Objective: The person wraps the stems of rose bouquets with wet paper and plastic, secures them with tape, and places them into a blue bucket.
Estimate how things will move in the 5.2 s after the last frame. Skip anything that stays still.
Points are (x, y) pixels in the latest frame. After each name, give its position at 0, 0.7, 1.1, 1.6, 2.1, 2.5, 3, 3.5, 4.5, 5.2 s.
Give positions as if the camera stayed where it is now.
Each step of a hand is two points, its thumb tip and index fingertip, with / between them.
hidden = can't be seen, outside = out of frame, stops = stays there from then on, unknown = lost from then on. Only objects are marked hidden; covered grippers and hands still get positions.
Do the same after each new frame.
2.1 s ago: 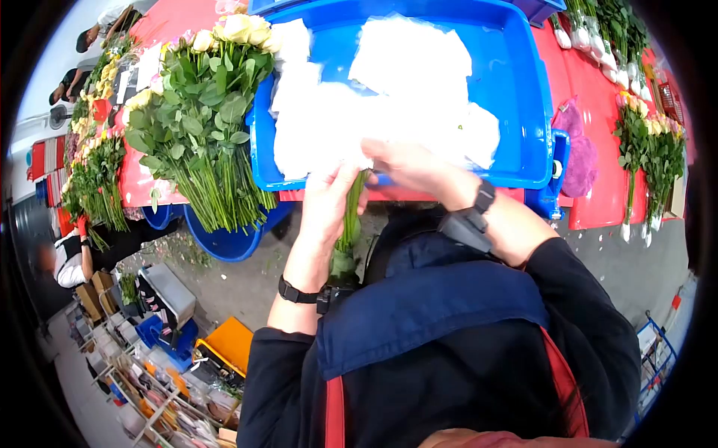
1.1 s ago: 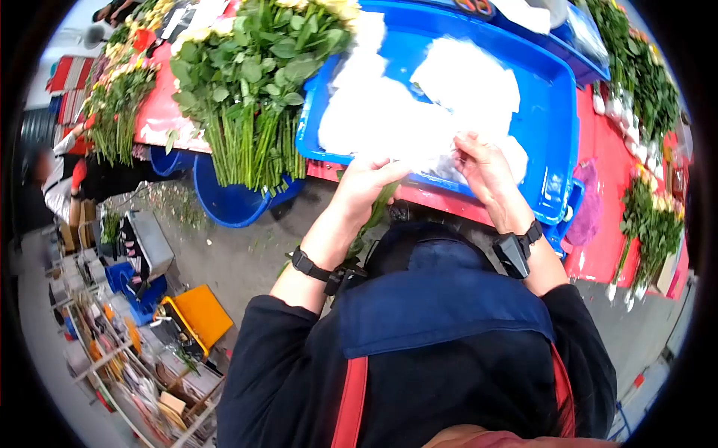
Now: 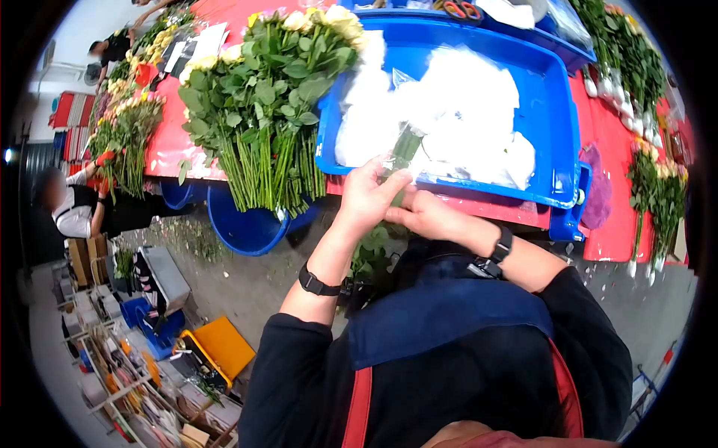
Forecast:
bouquet of pale roses: (374, 244) (498, 301) (492, 286) (541, 308) (488, 296) (505, 322) (571, 266) (657, 197) (649, 201) (649, 201)
bouquet of pink and cream roses: hidden hidden hidden hidden hidden hidden hidden hidden (227, 150) (276, 276)
wet white paper: (415, 121) (552, 213) (581, 249) (605, 291) (594, 282) (584, 274) (623, 259) hidden hidden hidden
clear plastic bag: (408, 140) (549, 217) (578, 251) (603, 292) (592, 285) (581, 279) (622, 260) hidden hidden hidden
left hand: (406, 173)/(405, 161) (546, 244)/(534, 236) (560, 274)/(552, 269) (588, 306)/(576, 301) (551, 266)/(544, 264) (560, 295)/(550, 294) (595, 262)/(591, 259) (618, 258)/(629, 249) (240, 138)/(242, 148) (364, 274)/(347, 241)
right hand: (389, 212)/(386, 203) (557, 258)/(554, 254) (585, 277)/(583, 274) (586, 263)/(590, 255) (585, 277)/(580, 283) (570, 266)/(561, 255) (611, 279)/(616, 265) (648, 255)/(650, 250) (470, 174)/(466, 155) (376, 254)/(376, 239)

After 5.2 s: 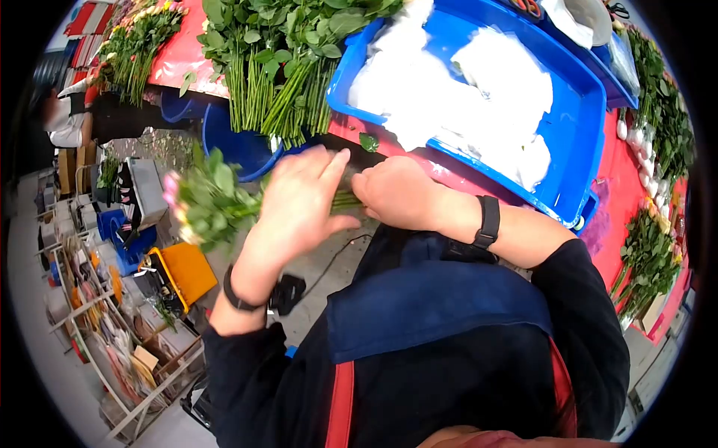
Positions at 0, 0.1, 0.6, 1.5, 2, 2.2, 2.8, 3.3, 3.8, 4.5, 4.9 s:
bouquet of pink and cream roses: (252, 204) (279, 208) (373, 216) (433, 211) (425, 212) (432, 214) (441, 208) (443, 194) (437, 182) (384, 163) (384, 181)
wet white paper: hidden hidden hidden (548, 160) (567, 127) (540, 153) (531, 135) (493, 119) (488, 101) (436, 88) (440, 106)
left hand: (349, 223)/(340, 183) (364, 209)/(351, 193) (417, 144)/(410, 147) (474, 146)/(466, 142) (491, 156)/(473, 165) (505, 172)/(487, 173) (509, 164)/(501, 162) (475, 112)/(490, 136) (469, 110)/(477, 128) (431, 98)/(431, 110) (433, 114)/(433, 126)
right hand: (366, 206)/(371, 190) (379, 188)/(382, 171) (428, 147)/(427, 148) (520, 161)/(519, 141) (572, 142)/(572, 135) (553, 154)/(550, 147) (517, 143)/(519, 118) (488, 124)/(478, 112) (473, 97)/(463, 98) (498, 119)/(499, 118) (490, 121)/(490, 112)

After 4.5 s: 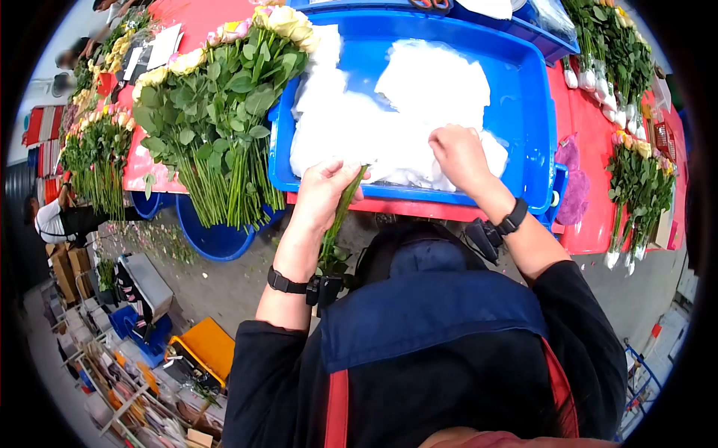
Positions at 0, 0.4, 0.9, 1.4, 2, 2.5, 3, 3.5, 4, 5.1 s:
bouquet of pink and cream roses: (334, 241) (332, 268) (302, 265) (291, 307) (237, 297) (243, 286) (247, 266) (262, 280) (448, 306) (502, 301)
wet white paper: (359, 148) (366, 170) (316, 149) (339, 182) (295, 164) (294, 154) (281, 145) (289, 146) (473, 154) (544, 259)
clear plastic bag: (421, 151) (414, 163) (392, 145) (362, 182) (319, 181) (297, 163) (278, 157) (288, 161) (463, 181) (540, 262)
left hand: (357, 161)/(362, 171) (361, 182)/(367, 191) (312, 169)/(319, 177) (331, 202)/(339, 204) (307, 183)/(305, 175) (290, 176)/(292, 177) (274, 164)/(275, 157) (284, 169)/(295, 164) (453, 218)/(454, 203) (525, 276)/(515, 268)
right hand: (434, 145)/(435, 143) (425, 154)/(422, 144) (405, 134)/(409, 133) (361, 185)/(362, 181) (337, 181)/(334, 176) (322, 183)/(319, 179) (299, 206)/(307, 191) (440, 107)/(464, 87) (416, 257)/(410, 255) (559, 253)/(558, 248)

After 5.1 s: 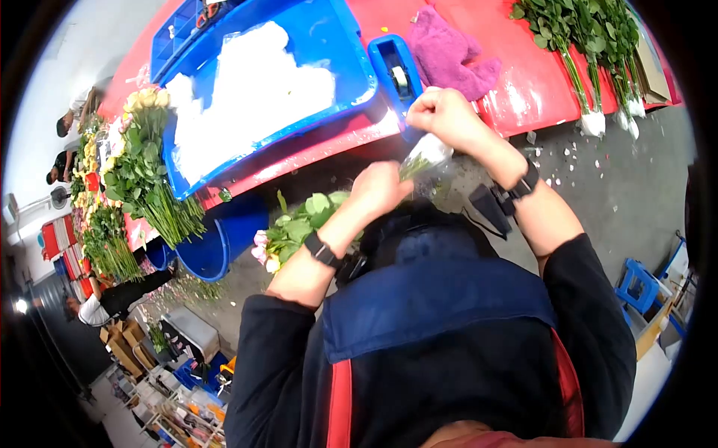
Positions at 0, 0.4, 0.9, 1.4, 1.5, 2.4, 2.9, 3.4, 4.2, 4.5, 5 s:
bouquet of pink and cream roses: (320, 218) (365, 220) (309, 220) (284, 255) (278, 259) outside (580, 38) outside stops
bouquet of yellow and pink roses: hidden hidden hidden hidden hidden hidden hidden (148, 198) (142, 252) (188, 234) (224, 199)
wet white paper: (432, 151) (476, 146) (415, 116) (419, 165) (416, 160) hidden hidden hidden hidden hidden hidden
clear plastic bag: (429, 157) (472, 152) (411, 122) (417, 173) (416, 173) hidden hidden hidden hidden hidden hidden
strip of clear tape: (408, 123) (429, 144) (402, 156) (373, 169) hidden hidden hidden hidden hidden hidden hidden
left hand: (408, 182)/(395, 179) (452, 194)/(440, 196) (388, 162)/(370, 165) (381, 207)/(364, 205) (377, 211)/(363, 211) (588, 95)/(599, 80) (237, 165)/(229, 156) (166, 196)/(158, 202) (168, 251)/(159, 246) (227, 216)/(223, 218) (244, 138)/(242, 146)
right hand: (412, 128)/(416, 124) (450, 157)/(446, 133) (419, 182)/(418, 179) (371, 150)/(351, 144) (389, 158)/(363, 153) (591, 93)/(595, 91) (603, 89)/(605, 87) (450, 13)/outside (191, 226)/(192, 214) (213, 199)/(212, 190) (303, 96)/(309, 93)

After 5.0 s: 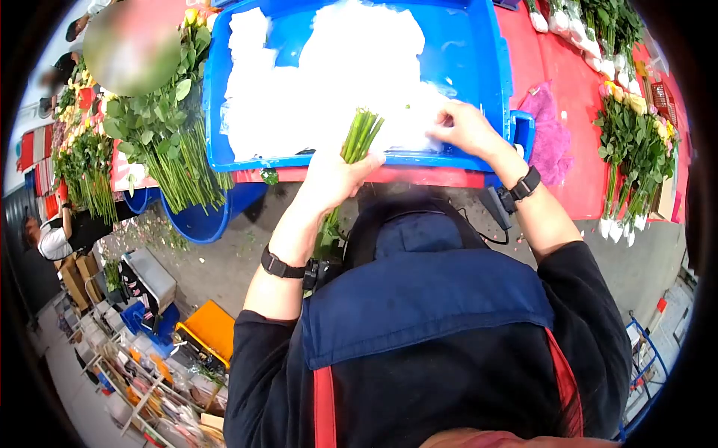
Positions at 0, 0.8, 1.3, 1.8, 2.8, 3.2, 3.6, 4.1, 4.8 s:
bouquet of yellow and pink roses: (332, 222) (337, 223) (333, 216) (334, 208) (329, 234) (332, 235) (331, 225) (303, 218) (243, 214)
wet white paper: (426, 112) (431, 76) (409, 107) (400, 111) (356, 129) (363, 128) (353, 130) (326, 116) (250, 112)
left hand: (381, 159)/(373, 166) (394, 138)/(376, 151) (364, 139)/(357, 144) (361, 133)/(354, 137) (334, 140)/(354, 157) (347, 140)/(362, 157) (331, 126)/(354, 139) (314, 126)/(333, 136) (246, 121)/(259, 125)
right hand: (435, 128)/(439, 125) (439, 73)/(433, 70) (415, 102)/(408, 99) (395, 136)/(395, 106) (374, 146)/(367, 128) (359, 146)/(353, 98) (336, 145)/(326, 129) (310, 124)/(303, 130) (338, 120)/(346, 114)

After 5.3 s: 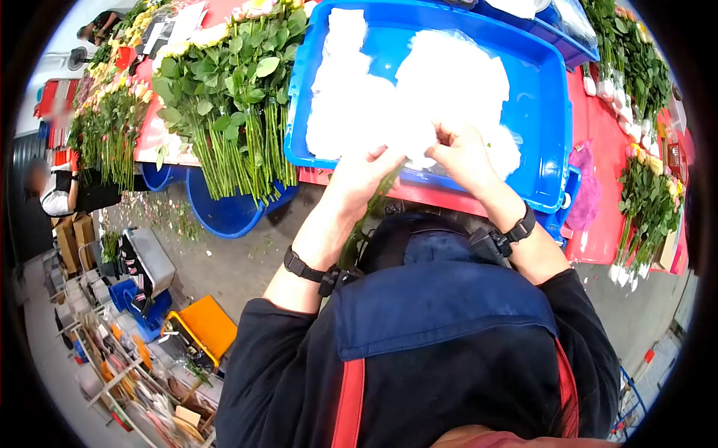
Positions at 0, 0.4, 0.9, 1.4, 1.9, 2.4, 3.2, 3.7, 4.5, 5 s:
bouquet of yellow and pink roses: (359, 233) (345, 244) (338, 252) (330, 257) (360, 252) (364, 244) (290, 278) (283, 293) (316, 294) (439, 319)
wet white paper: (406, 137) (388, 143) (365, 146) (348, 155) (415, 159) (409, 140) (360, 175) (282, 173) (368, 181) (498, 216)
clear plastic bag: (424, 146) (408, 155) (411, 157) (405, 168) (435, 184) (430, 168) (375, 178) (296, 174) (369, 201) (495, 225)
left hand: (402, 150)/(404, 155) (378, 152)/(382, 158) (365, 163)/(372, 161) (344, 173)/(353, 171) (406, 170)/(412, 167) (397, 152)/(399, 153) (378, 201)/(369, 179) (290, 200)/(284, 184) (367, 238)/(356, 219) (494, 253)/(482, 238)
right hand: (424, 145)/(421, 134) (411, 156)/(415, 141) (424, 134)/(417, 131) (424, 130)/(419, 127) (438, 157)/(433, 158) (453, 161)/(449, 161) (389, 159)/(392, 159) (321, 224)/(321, 209) (387, 197)/(378, 187) (486, 282)/(481, 270)

